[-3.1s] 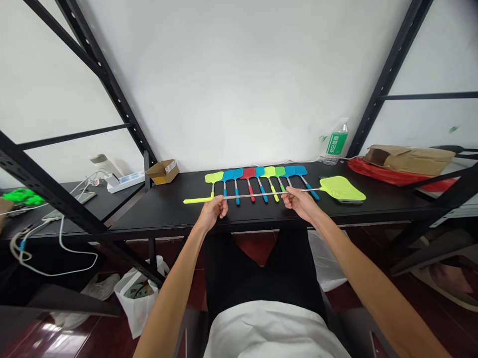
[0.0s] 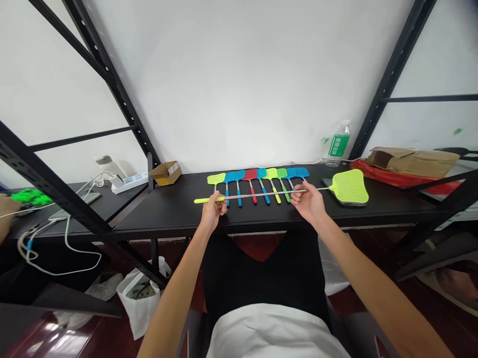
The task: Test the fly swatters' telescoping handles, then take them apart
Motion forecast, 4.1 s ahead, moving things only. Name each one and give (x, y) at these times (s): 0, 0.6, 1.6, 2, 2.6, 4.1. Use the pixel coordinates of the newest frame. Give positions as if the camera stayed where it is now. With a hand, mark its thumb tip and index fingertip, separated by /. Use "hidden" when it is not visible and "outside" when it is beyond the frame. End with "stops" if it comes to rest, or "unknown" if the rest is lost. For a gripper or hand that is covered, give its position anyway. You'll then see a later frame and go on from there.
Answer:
yellow telescoping fly swatter: (278, 193) (298, 187) (306, 191) (306, 192) (305, 195) (309, 200)
left hand: (218, 191)/(225, 202) (224, 198)/(224, 198) (239, 207)/(239, 207) (238, 205)/(238, 206) (251, 207)/(251, 208) (257, 209)/(255, 212)
right hand: (302, 181)/(298, 188) (320, 172)/(318, 181) (298, 186)/(298, 201) (296, 185)/(297, 200) (278, 193)/(277, 210) (270, 193)/(271, 224)

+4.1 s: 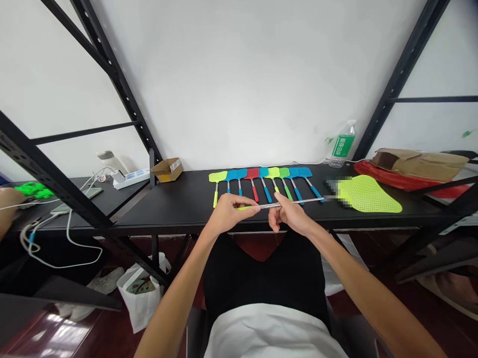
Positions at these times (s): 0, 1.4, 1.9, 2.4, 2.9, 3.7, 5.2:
yellow telescoping fly swatter: (314, 200) (314, 201) (313, 204) (255, 170) (211, 186) (212, 190) (183, 197)
yellow fly swatter: (217, 186) (217, 186) (217, 186) (217, 186) (216, 184) (217, 186) (189, 192)
blue fly swatter: (229, 185) (229, 185) (229, 185) (229, 185) (229, 185) (218, 186) (194, 190)
blue fly swatter: (240, 184) (240, 184) (240, 184) (240, 184) (240, 184) (221, 185) (198, 189)
red fly swatter: (253, 184) (253, 184) (253, 184) (253, 184) (253, 184) (227, 185) (202, 192)
blue fly swatter: (264, 184) (264, 184) (264, 184) (264, 184) (264, 184) (230, 184) (206, 192)
yellow fly swatter: (275, 183) (275, 183) (275, 183) (275, 183) (275, 183) (235, 183) (208, 193)
green fly swatter: (285, 183) (285, 183) (285, 183) (285, 183) (279, 177) (235, 183) (211, 193)
blue fly swatter: (294, 184) (294, 184) (294, 184) (294, 184) (290, 176) (240, 182) (215, 195)
blue fly swatter: (309, 183) (309, 183) (309, 183) (309, 183) (295, 175) (242, 181) (238, 195)
left hand: (260, 208)/(258, 211) (272, 210)/(270, 211) (281, 212)/(278, 213) (240, 194)/(244, 183) (213, 201)/(217, 189) (218, 202)/(223, 195) (241, 186)/(249, 189)
right hand: (274, 193)/(274, 224) (326, 177)/(300, 181) (315, 183)/(290, 189) (283, 192)/(281, 180) (276, 188)/(282, 181) (225, 197)/(233, 190) (253, 203)/(251, 209)

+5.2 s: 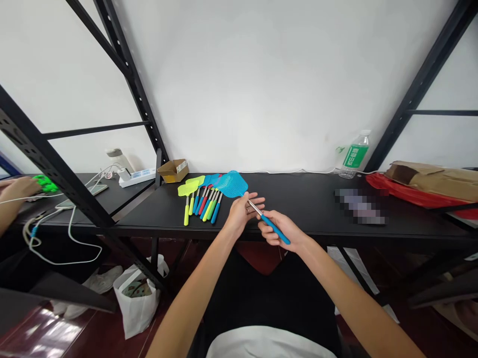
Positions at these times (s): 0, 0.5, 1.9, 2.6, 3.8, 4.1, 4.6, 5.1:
blue fly swatter: (250, 203) (263, 205) (307, 197) (336, 193) (315, 187) (314, 187) (316, 200) (315, 203)
blue handle grip: (276, 231) (284, 253) (301, 248) (309, 238) (246, 205) stops
silver telescoping rod: hidden hidden hidden hidden hidden (286, 248) (272, 223) (275, 212)
left hand: (250, 193)/(258, 195) (261, 192)/(265, 198) (298, 201)/(301, 205) (308, 228)/(304, 245) (296, 204)/(299, 212) (298, 207)/(298, 224) (274, 195)/(271, 196) (273, 192)/(266, 190)
right hand: (263, 212)/(260, 218) (262, 208)/(260, 211) (301, 186)/(298, 202) (322, 183)/(321, 203) (300, 190)/(289, 194) (310, 185)/(306, 192) (323, 202)/(323, 197) (315, 204)/(319, 204)

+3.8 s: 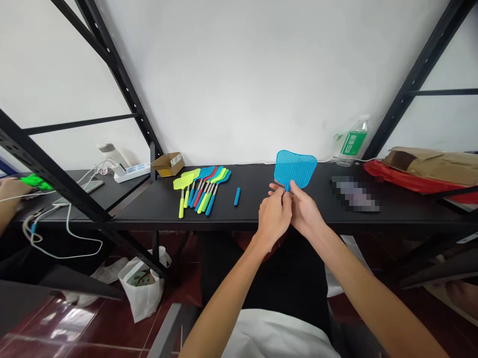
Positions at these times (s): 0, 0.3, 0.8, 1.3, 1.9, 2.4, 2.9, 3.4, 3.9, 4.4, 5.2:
blue fly swatter: (215, 191) (215, 191) (215, 191) (215, 191) (217, 187) (253, 176) (325, 183) (330, 178) (303, 179) (291, 185) (311, 189)
blue fly swatter: (294, 175) (297, 176) (306, 190) (304, 193) (301, 192) (310, 197) stops
blue handle grip: hidden hidden hidden hidden hidden (246, 193) (303, 215) (259, 203) (230, 195) stops
silver telescoping rod: hidden (273, 238) (263, 214) (266, 203) (268, 198) stops
silver telescoping rod: hidden hidden hidden hidden hidden hidden hidden (312, 208) (289, 214) (275, 235) (271, 206)
left hand: (287, 195)/(290, 202) (289, 197)/(289, 214) (267, 186)/(264, 187) (266, 183)/(260, 181) (218, 201)/(209, 203) (245, 198)/(237, 200) (304, 216)/(303, 231) unknown
right hand: (289, 180)/(280, 185) (301, 175)/(298, 182) (316, 192)/(317, 187) (308, 195)/(313, 194) (307, 193)/(311, 192) (287, 186)/(284, 190) (323, 168)/(314, 184) (337, 164)/(324, 175) (300, 175)/(285, 178) (299, 178)/(296, 182) (318, 191)/(328, 183)

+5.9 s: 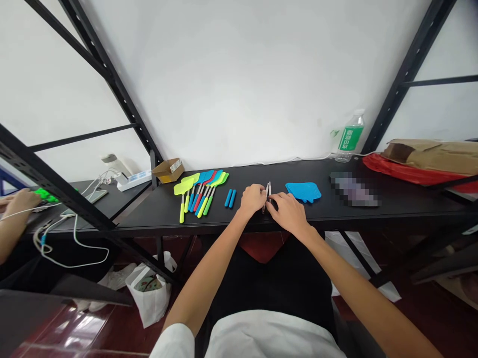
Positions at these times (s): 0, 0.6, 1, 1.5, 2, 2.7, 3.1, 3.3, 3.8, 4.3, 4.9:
green fly swatter: (213, 193) (213, 193) (215, 189) (244, 176) (254, 175) (280, 179) (304, 170) (293, 177) (284, 179) (323, 169) (286, 192)
green handle grip: hidden hidden hidden (245, 191) (255, 193) (276, 215) (222, 191) (225, 193) (222, 198) stops
silver telescoping rod: (270, 193) (265, 196) (260, 195) (230, 198) stops
silver telescoping rod: (265, 199) (227, 199) stops
silver telescoping rod: hidden hidden hidden hidden hidden hidden (283, 207) (271, 209) (262, 201) (255, 194) (241, 185)
left hand: (263, 191)/(266, 192) (226, 195)/(224, 192) (217, 199)/(212, 205) (245, 195)/(242, 201) (255, 199)/(252, 203) (274, 212)/(275, 231) (221, 199)/(220, 202) (230, 196)/(229, 197) (279, 196)/(284, 198) (268, 193)/(271, 200) (256, 192)/(253, 183)
right hand: (268, 202)/(268, 201) (266, 205)/(264, 201) (262, 206)/(261, 203) (258, 212)/(258, 204) (260, 200)/(259, 194) (295, 156)/(295, 163) (309, 160)/(302, 168) (297, 164)/(286, 175) (278, 177)/(266, 189) (308, 172)/(306, 187) (303, 193)/(314, 206)

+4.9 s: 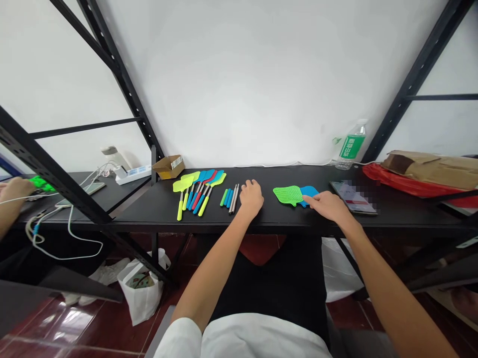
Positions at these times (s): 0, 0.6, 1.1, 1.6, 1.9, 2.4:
yellow fly swatter: (209, 192) (212, 188) (288, 185) (322, 181) (351, 167) (274, 190)
yellow handle grip: hidden hidden (267, 202) (295, 219) (232, 190) (219, 193)
silver telescoping rod: (246, 185) (238, 199) stops
left hand: (257, 193)/(255, 184) (208, 204)/(203, 205) (261, 207)/(257, 205) (295, 214)/(291, 236) (235, 198)/(235, 203) (239, 196)/(238, 194)
right hand: (304, 197)/(314, 211) (297, 192)/(308, 206) (279, 186)/(272, 200) (315, 172)/(321, 191) (323, 171)/(327, 181) (275, 189)/(272, 202)

